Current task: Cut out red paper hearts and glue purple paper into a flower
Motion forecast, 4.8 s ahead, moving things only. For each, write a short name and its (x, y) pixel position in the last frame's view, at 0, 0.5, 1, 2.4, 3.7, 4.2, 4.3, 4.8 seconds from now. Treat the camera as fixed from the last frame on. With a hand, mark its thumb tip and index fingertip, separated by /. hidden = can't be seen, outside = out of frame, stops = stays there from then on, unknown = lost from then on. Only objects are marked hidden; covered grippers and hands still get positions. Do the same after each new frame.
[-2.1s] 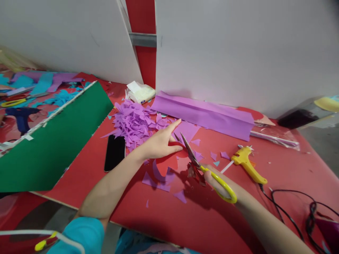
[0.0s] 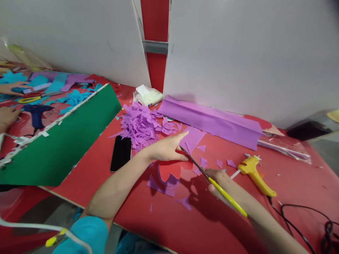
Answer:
yellow and red handled scissors: (206, 175) (205, 171) (221, 157) (217, 162) (210, 171) stops
red scalloped paper template: (173, 168) (175, 164) (177, 175) (182, 154) (186, 161) stops
left hand: (189, 161)/(189, 131) (189, 155)/(185, 127) (192, 169)/(193, 139) (190, 145)/(190, 147) (194, 151)/(195, 153) stops
right hand: (205, 183)/(208, 188) (203, 181)/(206, 182) (197, 166)/(205, 167) (213, 170)/(206, 164) (214, 180)/(204, 186) (216, 180)/(197, 176) (217, 180)/(197, 175) (218, 181)/(204, 187)

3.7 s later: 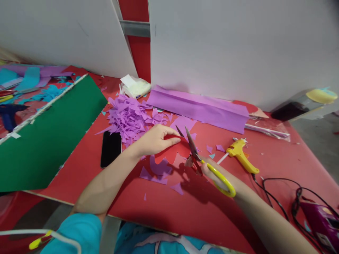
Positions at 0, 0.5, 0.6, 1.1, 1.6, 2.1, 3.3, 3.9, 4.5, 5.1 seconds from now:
yellow and red handled scissors: (198, 157) (198, 157) (198, 157) (198, 158) (199, 158) (199, 160) (196, 145) (197, 143) (196, 145) (192, 147)
red scalloped paper template: (174, 150) (174, 150) (174, 150) (174, 150) (174, 152) (172, 152) (160, 145) (159, 141) hidden hidden
left hand: (180, 140)/(183, 141) (181, 139)/(184, 141) (182, 140)/(185, 141) (181, 140)/(184, 141) (181, 140)/(183, 142) (179, 142)/(182, 144) (158, 135)/(167, 133) (163, 122)/(162, 122) (170, 137)/(177, 136) (177, 137)/(177, 134)
right hand: (200, 165)/(193, 172) (202, 165)/(186, 163) (203, 165)/(186, 163) (204, 165)/(193, 173) (203, 165)/(204, 176) (202, 165)/(205, 177) (195, 149)/(200, 145) (196, 148)/(201, 144) (196, 149)/(201, 143) (192, 151)/(197, 143)

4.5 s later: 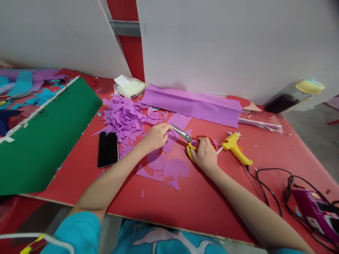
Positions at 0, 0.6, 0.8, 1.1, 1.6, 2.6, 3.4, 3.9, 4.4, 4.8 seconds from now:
yellow and red handled scissors: (191, 141) (186, 142) (186, 143) (189, 141) (193, 139) (198, 129) stops
purple scalloped paper cutout: (157, 160) (157, 160) (157, 160) (157, 160) (157, 160) (157, 160) (157, 160) (157, 166) (156, 156) (157, 168)
purple scalloped paper cutout: (176, 168) (176, 168) (176, 168) (176, 168) (176, 168) (174, 166) (178, 172) (180, 163) (164, 205) (178, 145)
left hand: (165, 134)/(172, 133) (172, 134)/(172, 131) (173, 136)/(173, 134) (174, 133)/(174, 125) (137, 135)/(130, 120) (122, 140)/(99, 125) (153, 152)/(152, 142) (162, 161)/(163, 155) (157, 152)/(158, 153) (159, 161)/(157, 168)
right hand: (191, 145)/(196, 139) (188, 147)/(192, 139) (187, 148)/(193, 139) (187, 148)/(198, 135) (192, 144)/(200, 142) (176, 166)/(175, 157) (182, 167)/(178, 167) (189, 161)/(185, 157) (172, 191)/(163, 194) (182, 156)/(182, 143)

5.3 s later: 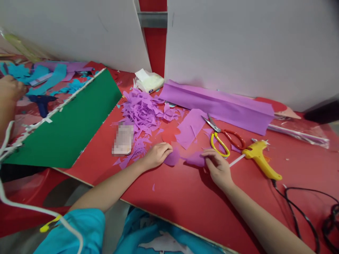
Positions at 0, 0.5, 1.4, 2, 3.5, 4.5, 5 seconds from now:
red scalloped paper template: (169, 133) (169, 133) (169, 133) (171, 132) (158, 130) stops
purple scalloped paper cutout: (172, 157) (180, 170) (185, 162) (182, 161) (184, 162) (183, 158) (185, 156)
purple scalloped paper cutout: (195, 159) (196, 166) (196, 165) (202, 161) (198, 165) (204, 168) (199, 162)
left hand: (172, 150)/(171, 154) (185, 164)/(187, 164) (182, 162)/(186, 161) (179, 157)/(184, 149) (178, 167)/(182, 164) (179, 157)/(183, 148) (172, 149)/(179, 142)
right hand: (206, 157)/(201, 157) (202, 161)/(196, 158) (201, 171)/(194, 161) (191, 184)/(186, 171) (202, 172)/(199, 167) (209, 166)/(212, 159) (206, 166)/(207, 156)

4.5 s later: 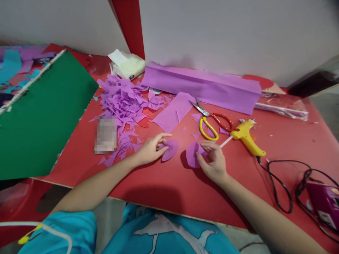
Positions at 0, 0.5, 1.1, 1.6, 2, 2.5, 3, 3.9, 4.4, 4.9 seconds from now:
purple scalloped paper cutout: (194, 155) (189, 149) (188, 148) stops
left hand: (167, 148)/(171, 138) (159, 140)/(165, 133) (171, 157)/(175, 152) (170, 155)/(174, 154) (170, 159)/(174, 155) (171, 158)/(177, 153) (173, 160)/(178, 152) (173, 160)/(180, 150) (169, 149)/(172, 142) (172, 156)/(173, 145)
right hand: (198, 153)/(200, 146) (195, 153)/(195, 143) (189, 158)/(186, 146) (190, 159)/(184, 153) (187, 159)/(182, 153) (190, 157)/(184, 152) (188, 159)/(181, 153) (188, 157)/(181, 152) (197, 152)/(191, 149) (187, 157)/(182, 150)

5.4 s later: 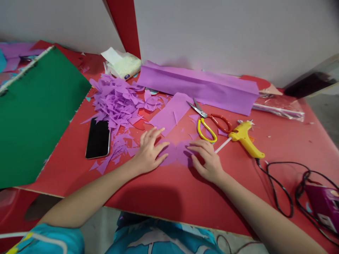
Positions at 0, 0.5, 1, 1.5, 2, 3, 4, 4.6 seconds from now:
purple scalloped paper cutout: (185, 153) (185, 153) (185, 153) (185, 152) (190, 158) (187, 153) (188, 154) (187, 156)
left hand: (165, 152)/(167, 143) (152, 140)/(158, 137) (155, 146)/(161, 141) (154, 143)/(160, 138) (160, 152)/(166, 147) (166, 162)/(175, 157) (179, 140)/(180, 140) (182, 143)/(182, 142)
right hand: (194, 155)/(187, 149) (191, 167)/(188, 154) (193, 164)/(192, 151) (193, 163)/(192, 154) (194, 156)/(195, 149) (190, 160)/(182, 154) (190, 139)/(190, 141) (186, 140)/(185, 142)

